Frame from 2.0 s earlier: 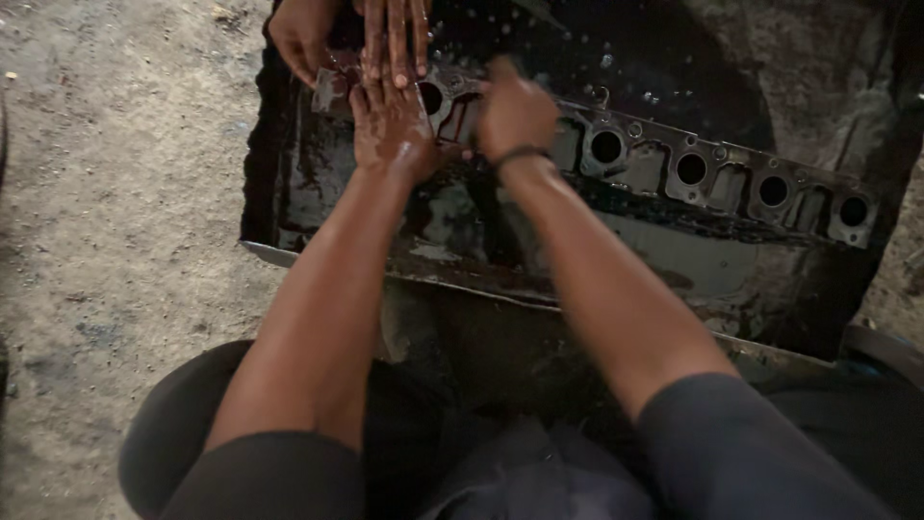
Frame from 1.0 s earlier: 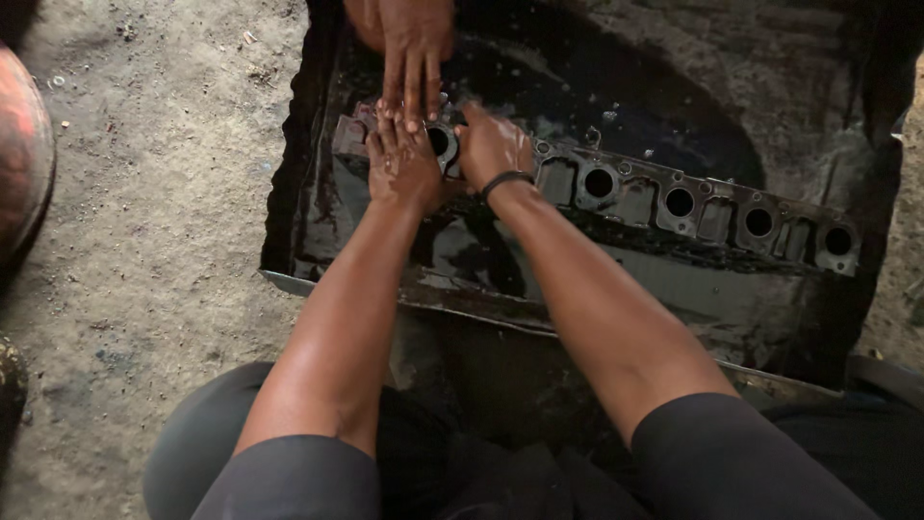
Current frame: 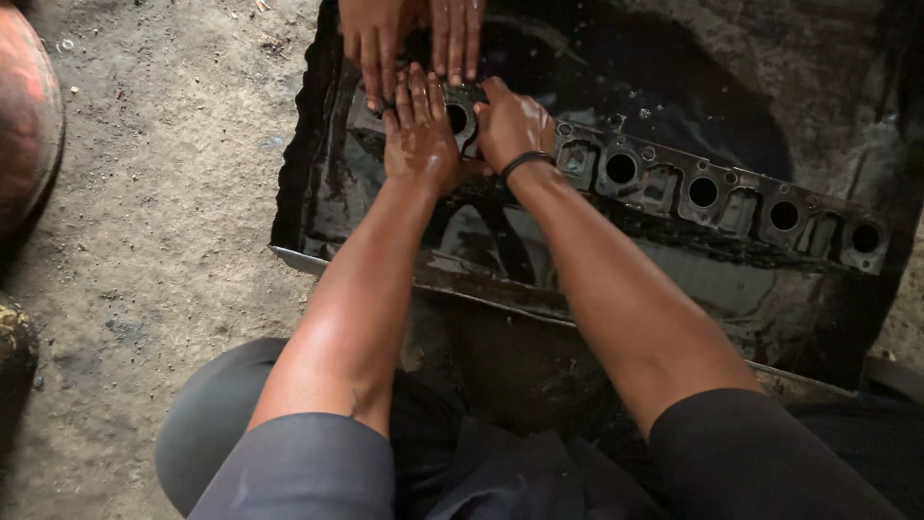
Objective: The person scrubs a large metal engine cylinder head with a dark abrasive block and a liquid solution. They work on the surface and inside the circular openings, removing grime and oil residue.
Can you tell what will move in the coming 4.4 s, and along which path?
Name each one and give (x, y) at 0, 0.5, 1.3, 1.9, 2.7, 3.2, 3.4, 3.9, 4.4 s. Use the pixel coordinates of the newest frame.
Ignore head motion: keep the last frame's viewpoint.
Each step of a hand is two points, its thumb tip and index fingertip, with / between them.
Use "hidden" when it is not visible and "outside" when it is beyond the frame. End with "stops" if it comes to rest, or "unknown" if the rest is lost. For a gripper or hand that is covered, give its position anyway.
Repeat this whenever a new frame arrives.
dark abrasive block: (482, 91) (484, 90) (529, 95) (506, 90) (514, 89) (468, 108) (472, 98) (465, 97) (475, 79)
left hand: (489, 172)/(428, 70) (489, 174)/(427, 71) (490, 172)/(426, 70) (485, 173)/(426, 77) (484, 171)/(422, 75) (467, 127)/(431, 78) (461, 126)/(438, 63) (456, 120)/(435, 70) (470, 141)/(435, 75)
right hand: (481, 105)/(490, 91) (479, 104)/(488, 90) (519, 111)/(530, 103) (497, 103)/(506, 102) (498, 104)/(513, 102) (469, 122)/(474, 108) (475, 115)/(480, 106) (468, 108)/(469, 102) (470, 87)/(478, 87)

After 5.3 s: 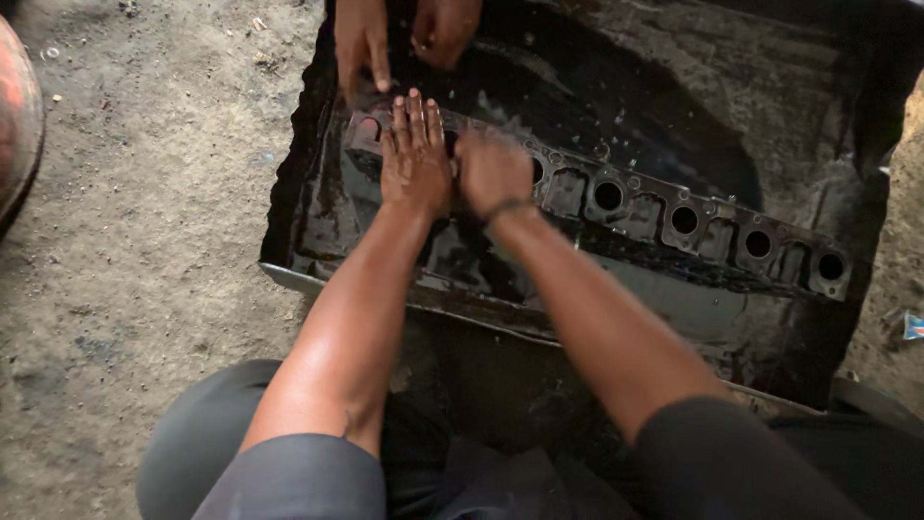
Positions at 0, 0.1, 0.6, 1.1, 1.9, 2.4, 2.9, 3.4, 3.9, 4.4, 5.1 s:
dark abrasive block: (461, 140) (468, 107) (462, 129) (450, 116) (405, 103) (407, 105) (403, 98) (406, 103) (414, 106) (427, 99) (393, 93)
left hand: (458, 155)/(427, 91) (474, 187)/(428, 104) (407, 204)/(413, 104) (409, 179)/(388, 94) (381, 172)/(381, 101) (380, 172)/(379, 100) (403, 165)/(371, 97) (409, 173)/(373, 104) (413, 170)/(374, 102) (409, 166)/(370, 96) (407, 162)/(372, 93)
right hand: (464, 148)/(466, 149) (466, 115)/(472, 120) (468, 137)/(469, 133) (446, 129)/(456, 122) (408, 108)/(415, 111) (412, 107)/(417, 110) (411, 105)/(417, 104) (409, 111)/(415, 105) (418, 114)/(422, 109) (425, 109)/(431, 104) (400, 88)/(405, 90)

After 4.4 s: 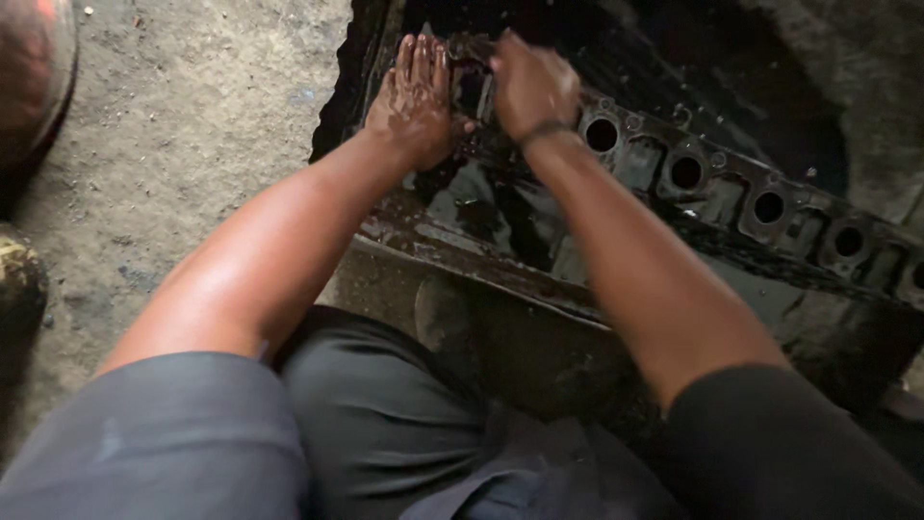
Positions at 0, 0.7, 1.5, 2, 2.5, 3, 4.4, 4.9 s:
dark abrasive block: (500, 46) (460, 38) (518, 55) (519, 54) (507, 50) (496, 42) (503, 43) (501, 49)
right hand: (496, 57)/(503, 52) (468, 33)/(473, 36) (509, 67)/(522, 62) (511, 65)/(524, 68) (503, 61)/(511, 67) (494, 52)/(506, 55) (493, 49)/(506, 55) (496, 54)/(501, 68)

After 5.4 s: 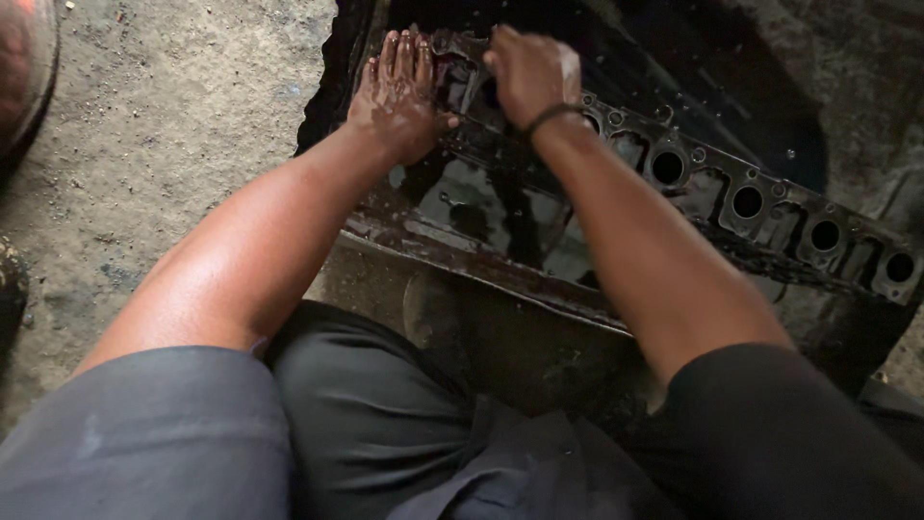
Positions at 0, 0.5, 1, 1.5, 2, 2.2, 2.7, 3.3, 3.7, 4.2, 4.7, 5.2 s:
dark abrasive block: (497, 40) (495, 46) (466, 100) (460, 90) (489, 52) (465, 91) (525, 82) (524, 91) (522, 77) (529, 64) (484, 116) (525, 51)
right hand: (489, 46)/(502, 64) (487, 60)/(499, 66) (475, 103)/(479, 111) (475, 97)/(480, 100) (486, 54)/(494, 62) (470, 102)/(475, 102) (517, 94)/(530, 97) (518, 104)/(527, 108) (516, 92)/(522, 98) (517, 82)/(525, 78) (508, 116)/(508, 110) (514, 71)/(523, 73)

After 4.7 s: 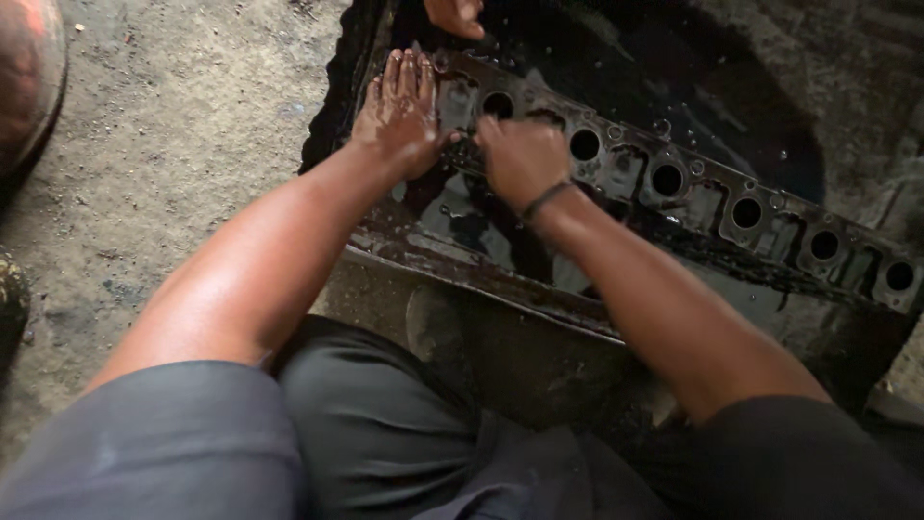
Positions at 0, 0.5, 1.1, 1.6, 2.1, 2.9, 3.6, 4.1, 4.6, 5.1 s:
dark abrasive block: (481, 130) (519, 68) (500, 56) (487, 98) (486, 97) (437, 50) (496, 66) (489, 68) (501, 65) (497, 61)
right hand: (504, 129)/(504, 124) (509, 86)/(518, 89) (498, 77)/(506, 75) (489, 111)/(496, 110) (483, 102)/(498, 102) (439, 56)/(444, 51) (486, 76)/(499, 78) (487, 87)/(495, 75) (493, 76)/(496, 62) (491, 72)/(502, 67)

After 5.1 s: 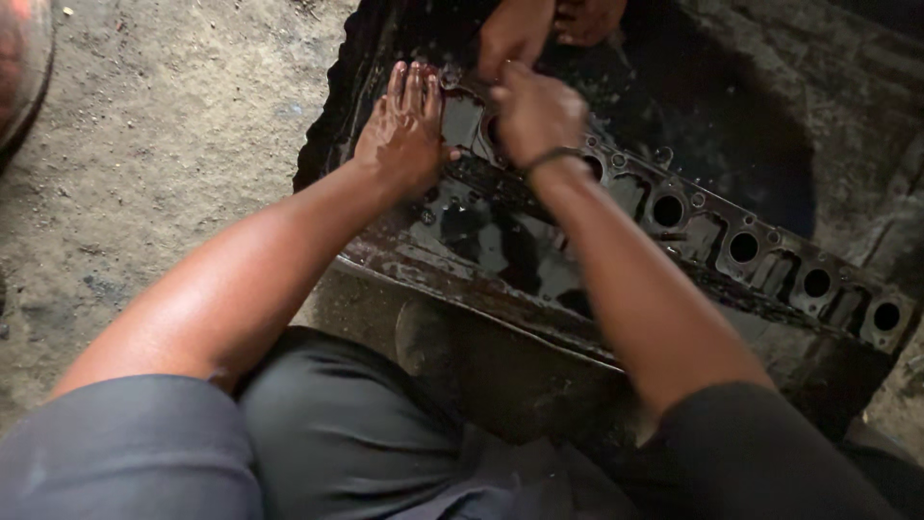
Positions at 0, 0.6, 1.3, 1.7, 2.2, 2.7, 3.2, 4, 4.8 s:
dark abrasive block: (504, 79) (499, 84) (539, 158) (558, 277) (602, 287) (583, 280) (569, 270) (542, 257) (598, 256)
left hand: (458, 149)/(430, 70) (463, 147)/(434, 67) (458, 147)/(430, 70) (457, 155)/(437, 91) (667, 255)/(624, 219) (589, 260)/(579, 250) (592, 248)/(580, 252) (563, 243)/(549, 239) (608, 231)/(614, 240)
right hand: (498, 89)/(509, 85) (493, 95)/(499, 86) (531, 174)/(546, 176) (557, 282)/(563, 269) (605, 279)/(605, 277) (595, 299)/(587, 281) (619, 301)/(626, 294) (649, 286)/(655, 276) (699, 259)/(680, 251)

